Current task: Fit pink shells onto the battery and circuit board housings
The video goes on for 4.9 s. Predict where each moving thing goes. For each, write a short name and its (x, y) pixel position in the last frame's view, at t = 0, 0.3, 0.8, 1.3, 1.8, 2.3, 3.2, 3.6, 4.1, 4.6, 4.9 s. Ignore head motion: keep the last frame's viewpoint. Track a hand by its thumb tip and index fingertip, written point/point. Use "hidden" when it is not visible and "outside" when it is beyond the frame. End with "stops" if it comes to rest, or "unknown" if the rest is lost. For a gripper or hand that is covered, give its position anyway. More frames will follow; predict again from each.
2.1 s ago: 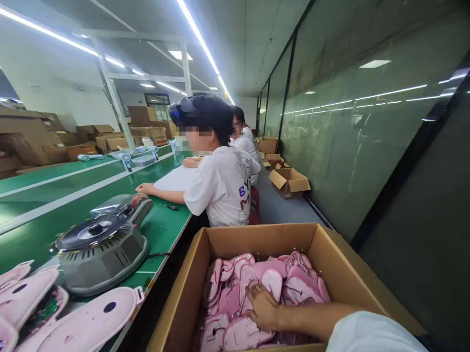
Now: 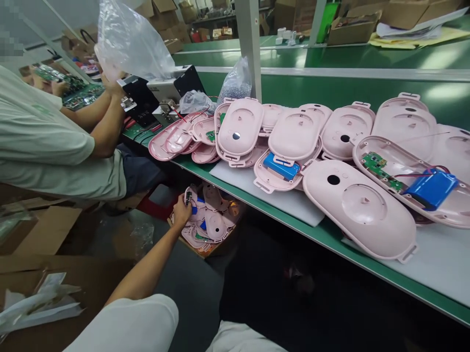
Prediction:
pink housing with battery and circuit board: (411, 181) (411, 181) (411, 181) (411, 181) (411, 181) (409, 170) outside outside stops
pink housing with blue battery: (189, 200) (184, 212) (181, 209) hidden hidden hidden hidden hidden hidden hidden hidden
left hand: (192, 200)/(185, 195) (204, 199)/(198, 196) (206, 197)/(201, 197) (280, 220)/(296, 208) outside/(427, 189) (426, 140)/(417, 122) (469, 183)/outside outside outside outside outside

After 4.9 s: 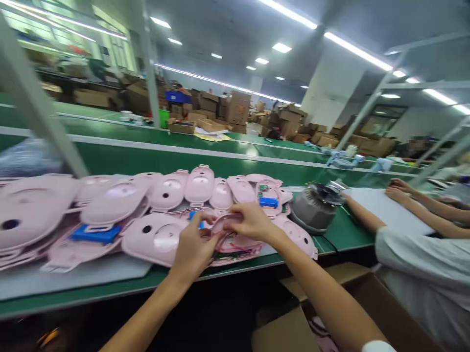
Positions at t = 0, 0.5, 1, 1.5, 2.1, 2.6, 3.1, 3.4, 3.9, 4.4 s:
pink shell with red wires: (231, 233) (239, 226) (235, 230) (231, 235) (219, 238) (239, 221) (239, 221) (239, 222) (220, 221) (222, 223)
small strip of yellow tape: hidden hidden hidden hidden hidden hidden hidden (268, 220) (211, 222) (213, 222)
right hand: (228, 227)/(231, 223) (239, 219)/(238, 209) (336, 200)/(333, 203) (252, 220)/(253, 225) (225, 228)/(231, 226) (266, 200)/(266, 199) (329, 194)/(327, 199) (270, 220)/(267, 220) (214, 239)/(214, 245) (219, 234)/(232, 237)

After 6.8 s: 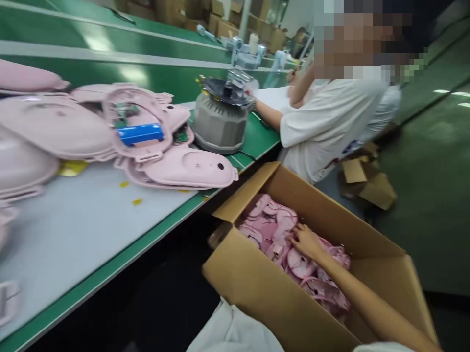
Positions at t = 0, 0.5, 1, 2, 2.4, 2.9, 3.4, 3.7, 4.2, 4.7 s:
pink housing with battery and circuit board: hidden hidden (41, 282) (94, 277) (59, 316) stops
pink shell with red wires: hidden hidden (235, 225) (111, 208) (155, 217) (118, 234) (73, 246) (33, 232) (77, 213) (98, 184)

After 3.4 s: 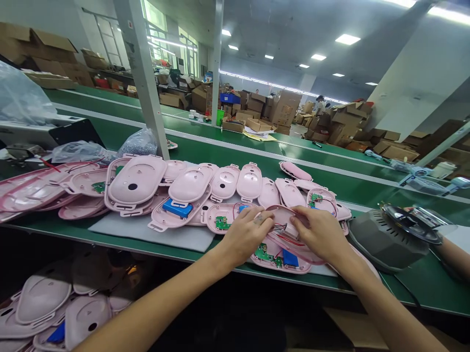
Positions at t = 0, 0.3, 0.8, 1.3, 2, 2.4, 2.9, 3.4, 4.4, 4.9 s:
pink shell with red wires: (292, 231) (292, 218) (301, 220) (309, 213) (282, 226) (275, 224) (273, 218) (280, 218) (265, 225) (269, 225)
left hand: (268, 226)/(271, 227) (273, 228)/(275, 227) (270, 226)/(271, 231) (261, 230)/(269, 232) (269, 228)/(273, 225) (269, 224)/(260, 210) (269, 214)/(264, 205) (275, 216)/(263, 204) (263, 223)/(264, 211) (262, 224)/(260, 212)
right hand: (296, 217)/(291, 215) (300, 210)/(294, 205) (306, 209)/(302, 204) (317, 202)/(314, 197) (290, 217)/(283, 214) (269, 219)/(278, 221) (272, 210)/(271, 206) (403, 214)/(389, 218) (269, 216)/(271, 220) (267, 214)/(278, 212)

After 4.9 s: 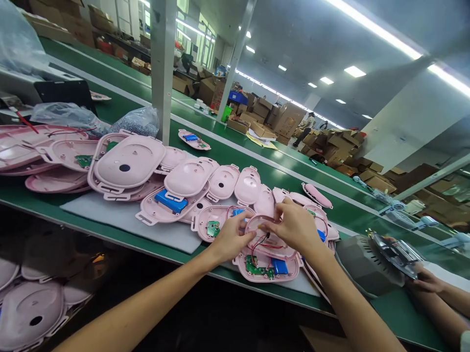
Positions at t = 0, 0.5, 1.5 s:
pink shell with red wires: (267, 236) (269, 228) (275, 227)
left hand: (261, 233)/(260, 221) (262, 221)/(256, 213) (261, 220)/(261, 211)
right hand: (267, 224)/(277, 223) (356, 223)/(345, 226) (274, 233)/(269, 237)

